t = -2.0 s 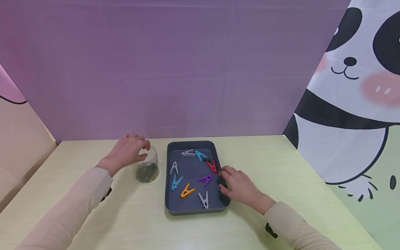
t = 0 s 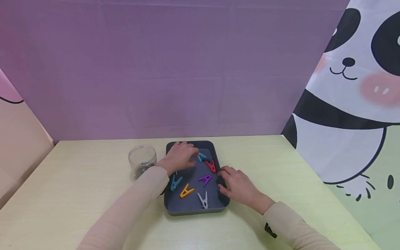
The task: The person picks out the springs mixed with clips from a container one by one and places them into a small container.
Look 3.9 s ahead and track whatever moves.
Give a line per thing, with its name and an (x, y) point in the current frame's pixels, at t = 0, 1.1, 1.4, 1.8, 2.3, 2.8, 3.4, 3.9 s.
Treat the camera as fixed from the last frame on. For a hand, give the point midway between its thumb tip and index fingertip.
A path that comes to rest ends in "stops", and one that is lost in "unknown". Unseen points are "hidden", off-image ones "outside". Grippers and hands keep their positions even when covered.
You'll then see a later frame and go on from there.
left hand: (204, 159) (213, 155) (214, 156) (214, 158) stops

